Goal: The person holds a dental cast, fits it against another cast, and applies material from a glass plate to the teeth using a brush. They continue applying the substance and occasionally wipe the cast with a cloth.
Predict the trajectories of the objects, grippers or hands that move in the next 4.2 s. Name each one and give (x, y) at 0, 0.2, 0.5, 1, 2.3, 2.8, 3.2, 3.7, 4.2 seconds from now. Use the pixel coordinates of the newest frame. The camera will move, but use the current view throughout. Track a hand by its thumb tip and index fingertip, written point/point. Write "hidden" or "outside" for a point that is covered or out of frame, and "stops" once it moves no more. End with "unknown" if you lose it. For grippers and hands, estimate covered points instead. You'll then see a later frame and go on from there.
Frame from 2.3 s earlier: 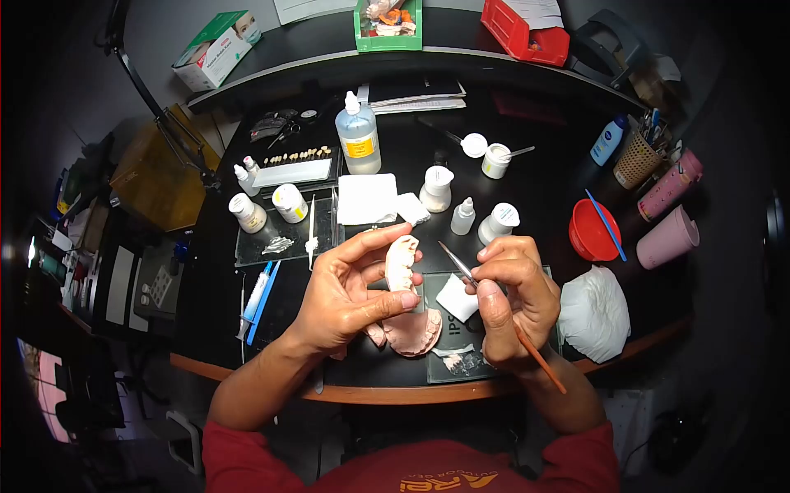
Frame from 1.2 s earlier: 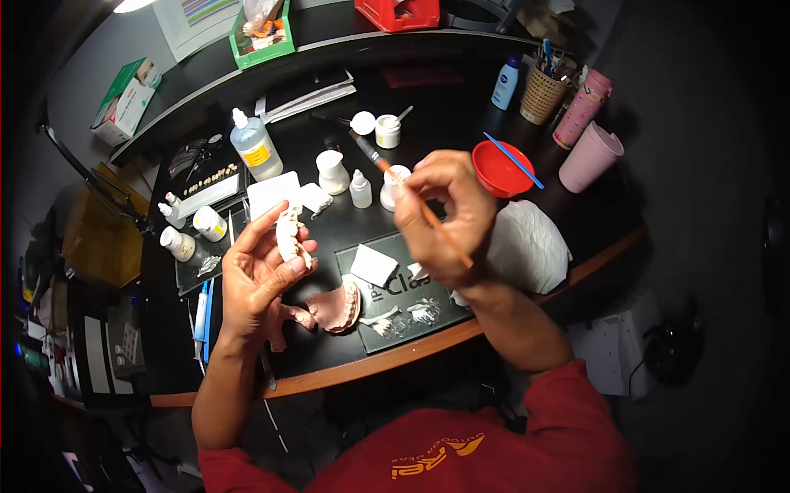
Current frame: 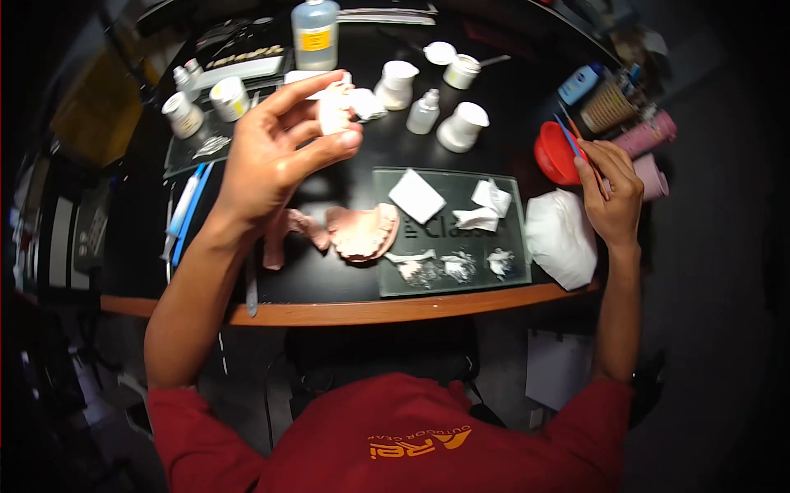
partial plaster dental cast with white crown: (336, 106) (328, 106) (334, 111) (332, 117) (342, 124) (356, 137) stops
full-arch pink plaster dental cast: (363, 232) (363, 232) (363, 232) (363, 232) (449, 126) (431, 143) (446, 148) (443, 144) (447, 152)
fine brush with orange-brown handle: (585, 155) (568, 158) (555, 147) stops
left hand: (357, 141)/(343, 81) (346, 140)/(337, 74) (356, 154)/(343, 75) (361, 147)/(333, 77) (367, 162)/(344, 83) (377, 183)/(357, 94) stops
right hand: (582, 159)/(583, 141) (553, 170)/(561, 143) (547, 177)/(560, 150) (390, 263)/(391, 224) (494, 97)/(444, 85) (470, 113)/(421, 95) (488, 114)/(433, 98) (483, 109)/(437, 80) (483, 108)/(430, 93)

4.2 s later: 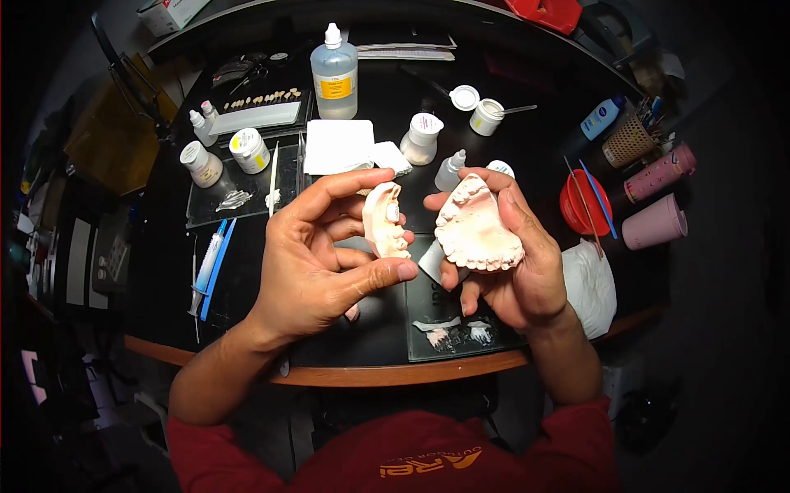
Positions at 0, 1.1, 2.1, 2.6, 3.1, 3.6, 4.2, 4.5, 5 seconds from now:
partial plaster dental cast with white crown: (384, 222) (391, 225) (385, 220) (389, 229) (395, 233) (395, 234) (397, 237) stops
full-arch pink plaster dental cast: (476, 227) (452, 239) (450, 220) (440, 230) (438, 234) stops
left hand: (408, 271)/(385, 172) (414, 275)/(389, 175) (408, 270)/(387, 167) (411, 282)/(394, 173) (411, 286)/(397, 177) (414, 287)/(397, 176) (414, 294)/(399, 179) (415, 299)/(404, 183) (417, 302)/(405, 186)
right hand: (516, 189)/(461, 167) (463, 279)/(432, 190) (427, 273)/(450, 169) (424, 286)/(438, 180) (424, 291)/(434, 186) (426, 290)/(435, 182) (425, 294)/(432, 186) stops

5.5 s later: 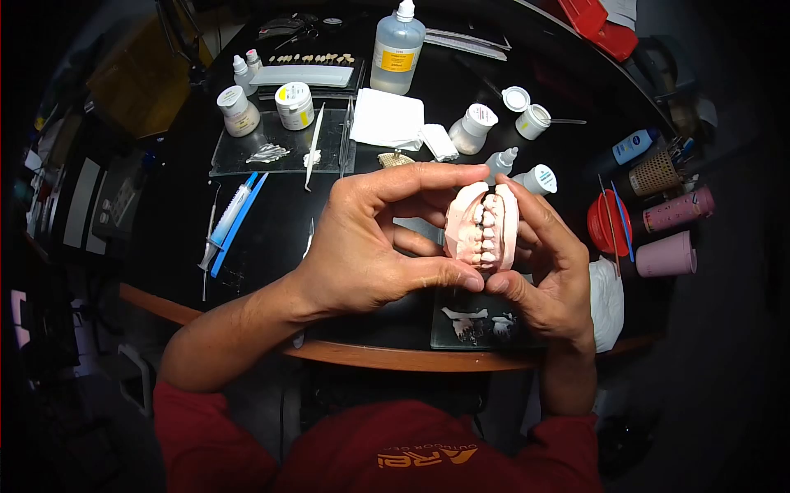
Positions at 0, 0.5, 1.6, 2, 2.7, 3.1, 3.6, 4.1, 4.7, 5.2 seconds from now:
partial plaster dental cast with white crown: (464, 223) (464, 223) (465, 227) (466, 229) (464, 232) (463, 232) (463, 232) (464, 234) (459, 214) (456, 201)
full-arch pink plaster dental cast: (500, 228) (500, 227) (501, 231) (502, 235) (497, 235) (495, 234) (497, 234) (497, 236) (521, 227) (494, 254)
left hand: (472, 285)/(484, 170) (474, 286)/(485, 171) (473, 289)/(488, 174) (473, 294)/(490, 179) (472, 289)/(490, 180) (470, 290)/(486, 180) (468, 291)/(487, 180) (468, 290)/(486, 182) (467, 272)/(478, 159) (467, 259)/(467, 143)
right hand: (480, 285)/(498, 177) (484, 284)/(501, 177) (480, 289)/(497, 178) (480, 292)/(497, 181) (477, 290)/(493, 183) (479, 289)/(492, 184) (477, 291)/(492, 184) (477, 291)/(491, 186) (508, 281)/(528, 178) (470, 285)/(491, 226)

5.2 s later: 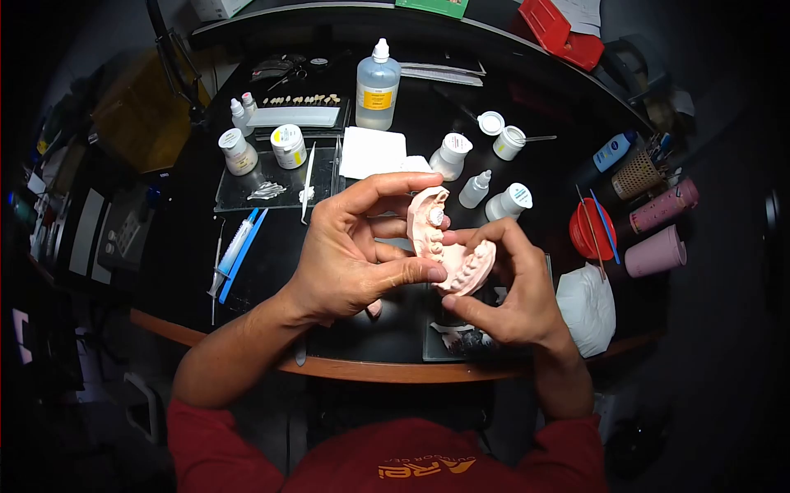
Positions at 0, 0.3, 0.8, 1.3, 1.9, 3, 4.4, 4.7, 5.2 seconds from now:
partial plaster dental cast with white crown: (427, 224) (431, 223) (414, 208) (424, 230) (434, 234) (440, 238) (532, 308) (565, 318) (564, 331)
full-arch pink plaster dental cast: (465, 267) (421, 296) (416, 290) (411, 295) stops
fine brush with orange-brown handle: (591, 230) (591, 230) (591, 230) (591, 226) (604, 225) (666, 334) (561, 325) (579, 341) (556, 351)
white powder jar with blue-printed lid: (509, 203) (509, 203) (509, 203) (509, 203) (509, 203) (509, 203) (509, 203) (516, 209) (241, 101)
left hand: (440, 273)/(434, 173) (433, 265)/(434, 169) (427, 249)/(417, 169) (435, 272)/(427, 186) (425, 265)/(444, 193) (431, 258)/(450, 207) (513, 330)/(524, 245) (510, 222)/(541, 187) (226, 110)/(236, 51)
right hand: (449, 298)/(465, 244) (420, 320)/(426, 269) (416, 321)/(437, 287) (602, 216)/(608, 218) (603, 224)/(609, 225) (662, 371)/(667, 337) (499, 344)/(567, 302) (531, 338)/(592, 318) (533, 349)/(588, 327)

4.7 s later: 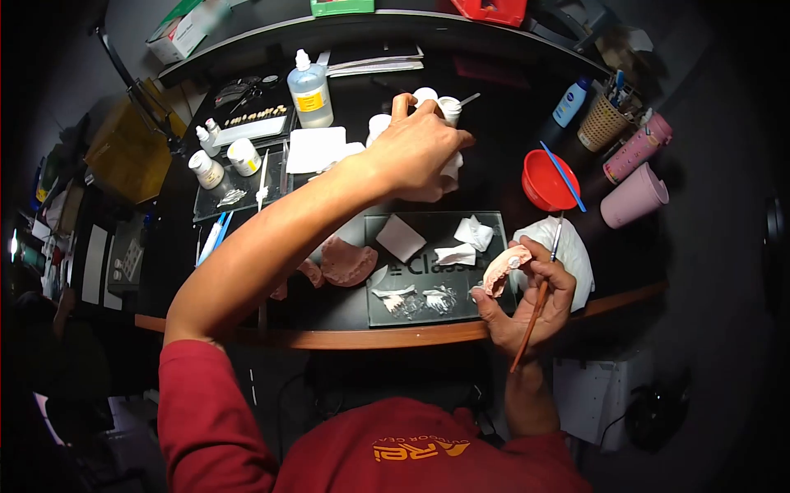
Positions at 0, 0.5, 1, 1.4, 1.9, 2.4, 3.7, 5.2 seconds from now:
partial plaster dental cast with white crown: (504, 267) (511, 283) (512, 274) (505, 271) (452, 258) (407, 206) (367, 231) (367, 239)
fine brush with orange-brown handle: (541, 296) (509, 309) (526, 314) (522, 311) (494, 288) (450, 201) (414, 223) (420, 248)
white powder jar with blue-printed lid: (448, 171) (183, 131) hidden hidden hidden hidden hidden hidden
left hand: (439, 183)/(466, 144) (170, 140)/(169, 99) (40, 285)/(34, 276) (45, 304)/(39, 295) (151, 278)/(148, 230) (388, 249)/(407, 151) (371, 250)/(374, 205) (367, 264)/(379, 206)
right hand: (471, 293)/(534, 263) (480, 306)/(538, 276) (488, 291)/(541, 270) (478, 289)/(537, 269) (429, 296)/(488, 257) (395, 252)/(438, 187) (426, 232)/(411, 214) (405, 254)/(404, 240)

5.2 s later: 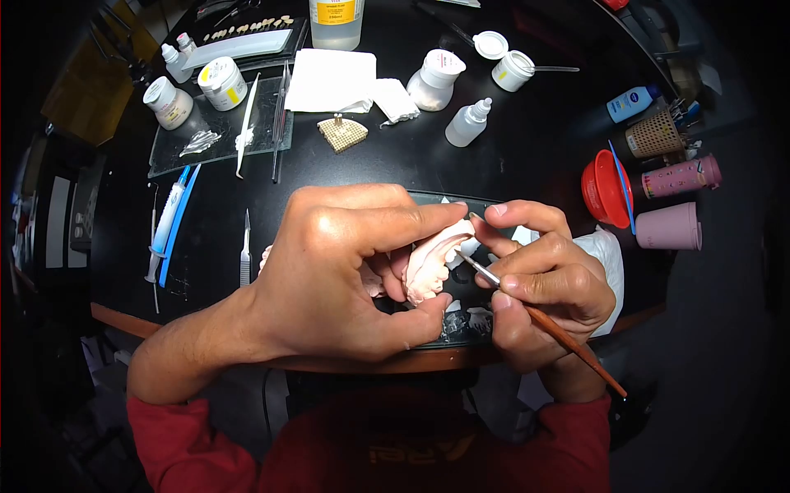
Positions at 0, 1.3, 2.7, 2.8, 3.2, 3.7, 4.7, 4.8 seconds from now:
partial plaster dental cast with white crown: (432, 260) (422, 265) (444, 253) (445, 252) (446, 253) (435, 254) (446, 249) (445, 249)
fine brush with orange-brown handle: (541, 320) (527, 332) (539, 337) stops
right hand: (487, 292)/(501, 283) (472, 299)/(486, 297) (497, 301)/(507, 295) (497, 302)/(507, 296) (498, 305)/(510, 299) (491, 303)/(507, 301) (502, 302)/(511, 297) (501, 300)/(510, 295)

